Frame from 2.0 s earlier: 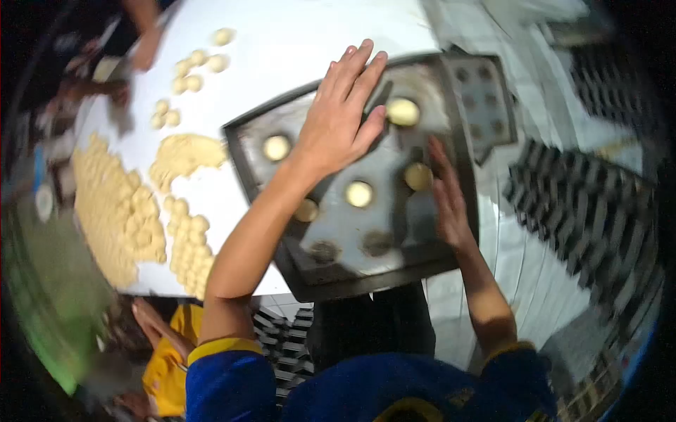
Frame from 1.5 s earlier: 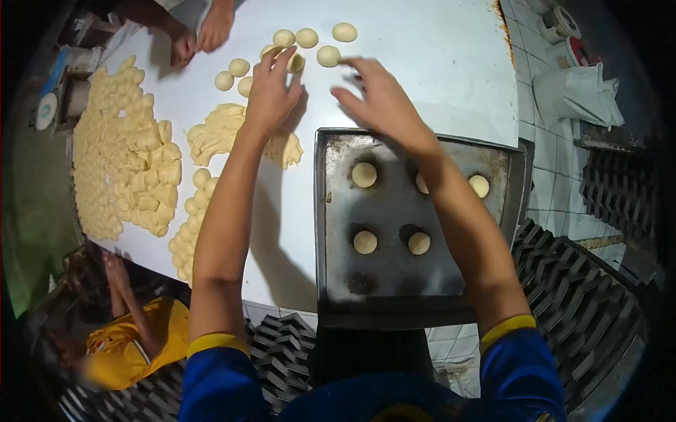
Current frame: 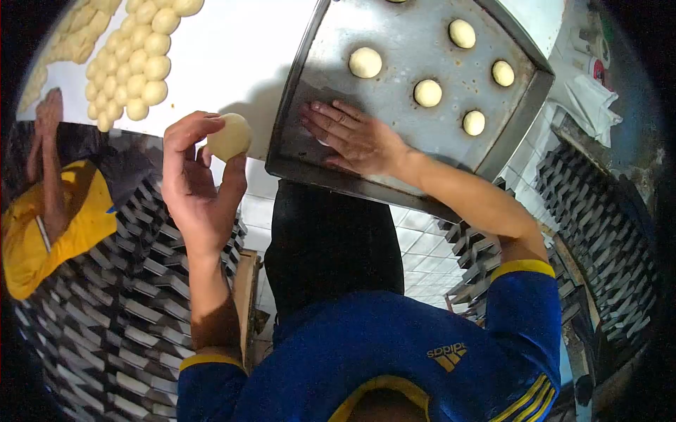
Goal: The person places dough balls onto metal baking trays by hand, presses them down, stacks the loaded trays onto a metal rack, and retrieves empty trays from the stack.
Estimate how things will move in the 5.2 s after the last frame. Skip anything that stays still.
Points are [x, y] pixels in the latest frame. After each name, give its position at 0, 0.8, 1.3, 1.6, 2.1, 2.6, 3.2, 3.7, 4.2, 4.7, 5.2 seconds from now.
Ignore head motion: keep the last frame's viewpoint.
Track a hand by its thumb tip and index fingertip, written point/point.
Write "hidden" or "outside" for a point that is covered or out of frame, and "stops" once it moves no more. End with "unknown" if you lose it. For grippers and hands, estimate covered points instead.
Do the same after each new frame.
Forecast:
dark stained metal baking tray: [414, 93] [414, 93] [414, 93] [414, 93] [414, 93] [414, 93] [414, 93] [414, 93] [414, 93] [414, 93] [436, 110]
dough ball: [228, 136] [404, 150] [396, 148] [392, 148] [392, 148] [392, 148] [392, 148] [392, 148] [392, 148] [392, 148] [401, 176]
dough ball: hidden hidden hidden hidden hidden hidden [503, 46] [440, 172] [437, 171] [437, 171] [453, 210]
left hand: [235, 155]/[215, 121] [397, 170]/[419, 150] [329, 140]/[336, 109] [284, 127]/[280, 101] [256, 104]/[250, 87] [261, 88]/[255, 80] [262, 93]/[257, 86] [271, 94]/[258, 82] [267, 94]/[261, 85] [268, 95]/[267, 88] [264, 170]/[272, 122]
right hand: [326, 158]/[303, 123] [486, 153]/[472, 113] [374, 182]/[364, 144] [398, 170]/[378, 131] [465, 132]/[443, 74] unknown

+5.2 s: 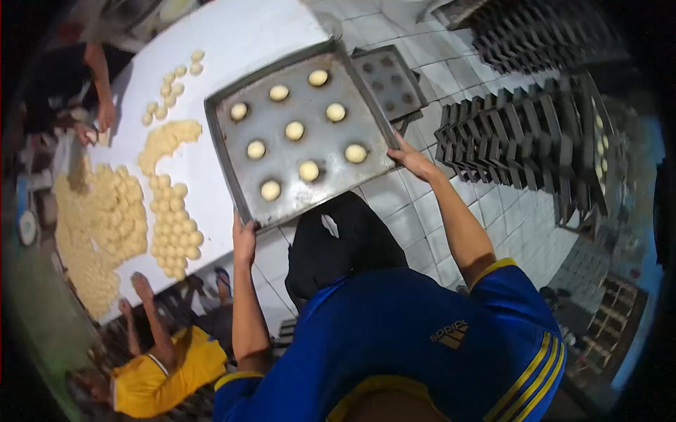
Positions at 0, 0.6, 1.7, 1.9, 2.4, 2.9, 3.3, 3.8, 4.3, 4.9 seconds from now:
dark stained metal baking tray: [296, 132] [596, 149] [605, 149] [608, 151] [608, 151] [608, 151] [608, 151] [608, 151] hidden hidden
dough ball: [270, 190] [568, 143] [609, 133] [609, 133] [609, 133] [609, 133] [609, 133] [609, 133] hidden hidden
dough ball: [308, 171] [582, 179] [613, 161] [613, 161] [613, 161] [613, 161] [613, 161] [613, 161] hidden hidden
dough ball: [356, 153] [595, 220] [619, 197] [619, 197] [619, 197] [619, 197] [619, 197] [619, 197] hidden hidden
left hand: [254, 224]/[244, 204] [514, 115]/[513, 82] [573, 98]/[569, 97] [573, 110]/[576, 103] [552, 93]/[545, 88] [555, 99]/[553, 92] [547, 110]/[538, 97] [369, 208]/[361, 201] [297, 348]/[281, 350] unknown
right hand: [386, 152]/[388, 130] [592, 252]/[601, 235] [593, 211]/[588, 206] [593, 207]/[591, 203] [572, 201]/[565, 197] [573, 198]/[568, 197] [574, 207]/[568, 202] [483, 172]/[475, 168] [345, 149]/[341, 153] outside

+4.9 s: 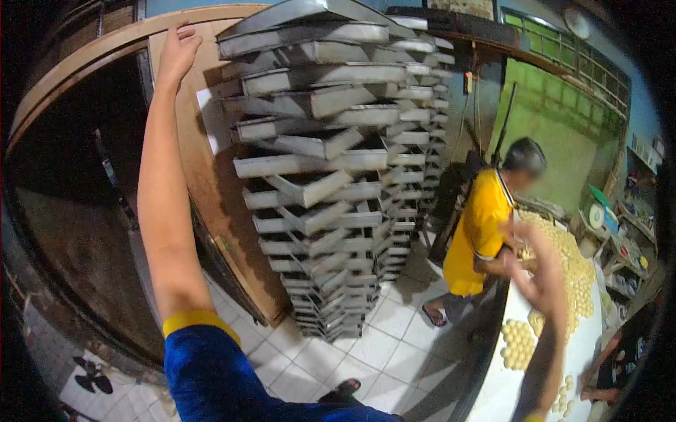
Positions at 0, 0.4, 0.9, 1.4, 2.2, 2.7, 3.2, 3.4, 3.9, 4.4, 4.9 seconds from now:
shiny metal baking tray: [306, 17] [270, 23] hidden hidden outside outside outside stops
dough ball: hidden hidden hidden hidden [555, 408] [555, 408] [555, 408] [557, 408] outside outside outside
dough ball: hidden hidden hidden hidden [556, 418] [556, 418] [556, 418] [557, 417] outside outside outside
left hand: [201, 35]/[190, 20] [193, 65]/[188, 42] unknown
right hand: [498, 264]/[499, 238] [306, 22]/[307, 2] unknown

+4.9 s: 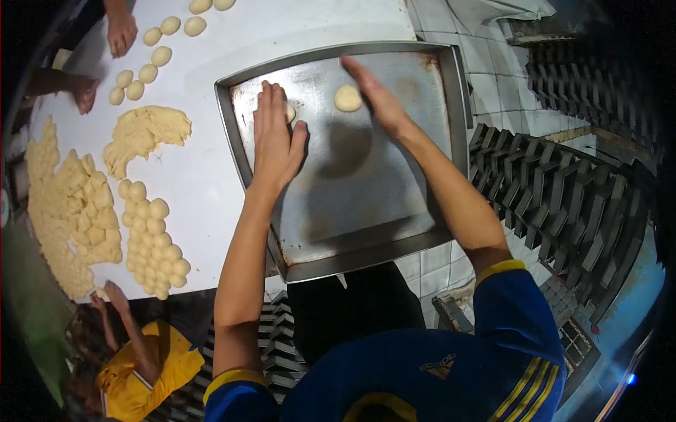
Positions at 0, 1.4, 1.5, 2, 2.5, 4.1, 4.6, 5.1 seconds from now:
dough ball: [148, 73] [136, 76] [150, 102] [297, 165] hidden [291, 167] stops
dough ball: [162, 56] [151, 56] [187, 73] [358, 153] hidden [354, 154] stops
dough ball: hidden hidden [191, 44] [191, 44] hidden [218, 50] [314, 233] [313, 232]
left hand: [299, 120]/[277, 85] [143, 78]/[130, 68] [156, 114]/[141, 94] [299, 180]/[298, 154] [310, 177]/[302, 141] [211, 22]/[207, 12] [163, 148]/[152, 128] [240, 289]/[224, 280]
right hand: [358, 80]/[345, 61] [149, 68]/[156, 43] [184, 88]/[189, 68] [361, 171]/[362, 140] [336, 177]/[334, 134] [213, 56]/[213, 33] [319, 244]/[300, 233] [318, 256]/[287, 236]

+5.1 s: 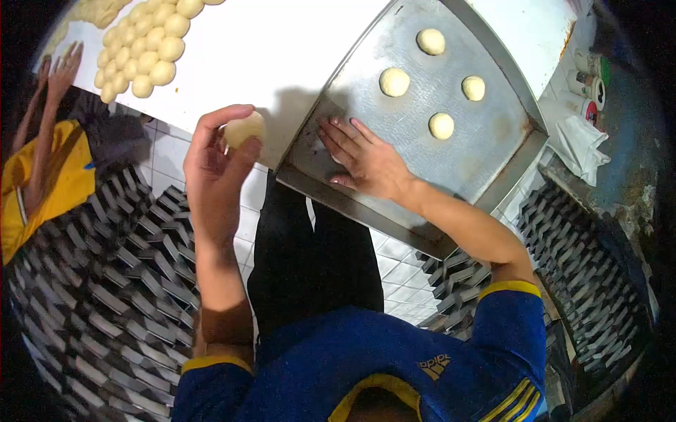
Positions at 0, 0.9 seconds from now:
dough ball: [244, 131] [408, 189]
left hand: [257, 137]/[246, 109] [402, 202]/[419, 182]
right hand: [332, 178]/[322, 132] [468, 191]/[456, 159]

